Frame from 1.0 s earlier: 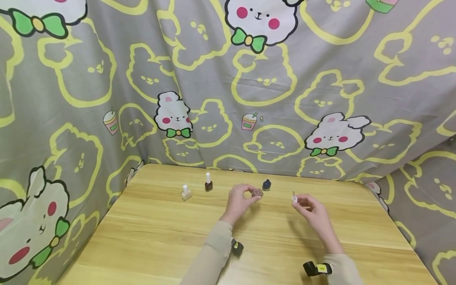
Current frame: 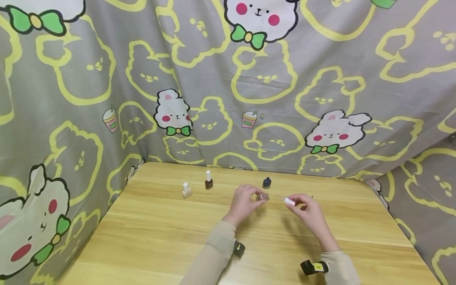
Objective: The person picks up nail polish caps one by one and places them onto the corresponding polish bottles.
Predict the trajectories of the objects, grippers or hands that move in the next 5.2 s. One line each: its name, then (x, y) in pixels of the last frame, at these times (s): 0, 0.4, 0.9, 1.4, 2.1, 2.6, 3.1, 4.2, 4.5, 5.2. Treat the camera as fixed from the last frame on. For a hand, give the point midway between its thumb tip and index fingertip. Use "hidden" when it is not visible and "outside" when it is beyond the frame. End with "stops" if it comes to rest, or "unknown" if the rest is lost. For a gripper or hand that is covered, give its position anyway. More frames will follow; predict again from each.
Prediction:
mauve pink nail polish bottle: (263, 197) (266, 200) (266, 202) (266, 202) (269, 204) (271, 206) stops
white cap with pink brush: (289, 202) (288, 202) (288, 203) (287, 204) (287, 205) (286, 205) (284, 207) stops
left hand: (266, 199) (269, 202) (270, 204) (270, 204) (273, 207) (275, 208) (277, 210) stops
right hand: (289, 203) (288, 204) (288, 205) (287, 206) (287, 207) (286, 208) (284, 210) (283, 212) (285, 212) (284, 207)

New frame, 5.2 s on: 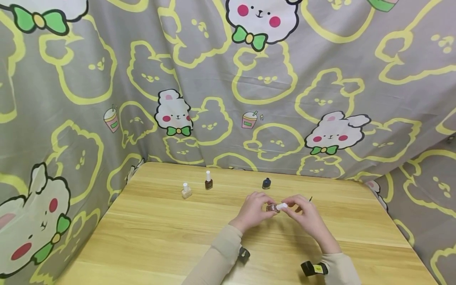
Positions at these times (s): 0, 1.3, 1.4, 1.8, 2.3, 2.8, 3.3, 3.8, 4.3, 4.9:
white cap with pink brush: (282, 207) (282, 203) (282, 203) (283, 203) (284, 204) (277, 201) (271, 198) stops
left hand: (278, 211) (279, 208) (279, 208) (280, 208) (281, 210) (276, 207) (271, 204) stops
right hand: (284, 207) (286, 200) (286, 201) (285, 203) (285, 204) (284, 198) (273, 192) (274, 198) stops

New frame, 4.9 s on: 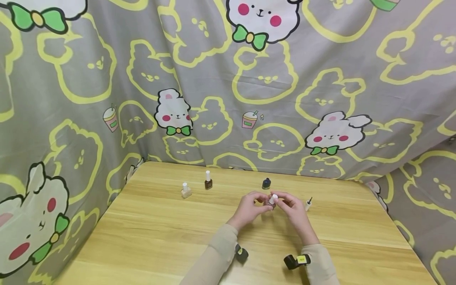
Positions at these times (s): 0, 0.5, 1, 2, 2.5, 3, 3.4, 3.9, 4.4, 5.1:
mauve pink nail polish bottle: (271, 203) (272, 204) (272, 204) (251, 190) (244, 187) (234, 184) (232, 182) stops
white cap with pink brush: (274, 198) (276, 199) (277, 198) (253, 184) (245, 182) (234, 178) stops
left hand: (273, 205) (274, 207) (275, 206) (252, 190) (244, 188) (235, 184) (232, 182) stops
right hand: (274, 198) (277, 200) (277, 199) (309, 189) (329, 190) (335, 196) (330, 200) (322, 203) (319, 204) (317, 205)

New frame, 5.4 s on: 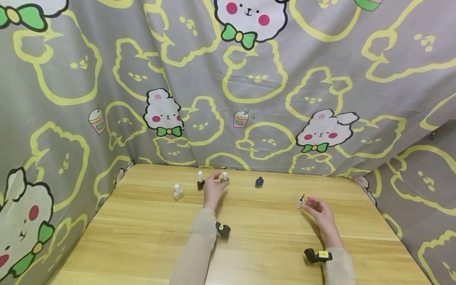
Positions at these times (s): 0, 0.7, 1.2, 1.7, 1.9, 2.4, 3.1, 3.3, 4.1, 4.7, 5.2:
left hand: (224, 178) (232, 172) (244, 177) (250, 182) (250, 182) (252, 184) (259, 183) (262, 183) stops

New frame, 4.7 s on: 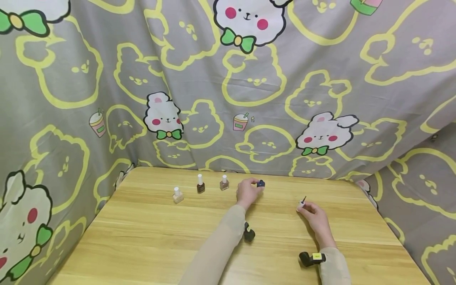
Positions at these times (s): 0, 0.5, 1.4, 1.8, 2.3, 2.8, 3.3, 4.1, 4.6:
dark blue nail polish bottle: (261, 184) (260, 186) (261, 194) (259, 194) (259, 194) (261, 194) (264, 196) (265, 198) (268, 200)
white cap with dark blue brush: (301, 204) (303, 203) (302, 197) (297, 195) (290, 194) (288, 195) (287, 197) stops
left hand: (263, 185) (263, 188) (264, 196) (263, 196) (264, 196) (265, 196) (267, 198) (269, 199) (272, 202)
right hand: (301, 208) (303, 206) (304, 199) (299, 196) (292, 196) (290, 197) (289, 199) (288, 200) (287, 202)

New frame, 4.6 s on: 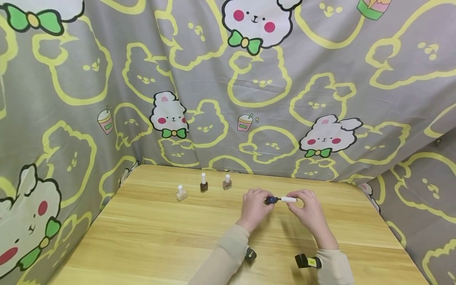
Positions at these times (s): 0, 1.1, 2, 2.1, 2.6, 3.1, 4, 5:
white cap with dark blue brush: (289, 199) (286, 202) (282, 197) (280, 195) (275, 195) (276, 197) (278, 197) (279, 199)
right hand: (290, 202) (285, 203) (288, 193) (290, 192) (280, 193) (276, 197) (279, 195) (279, 201)

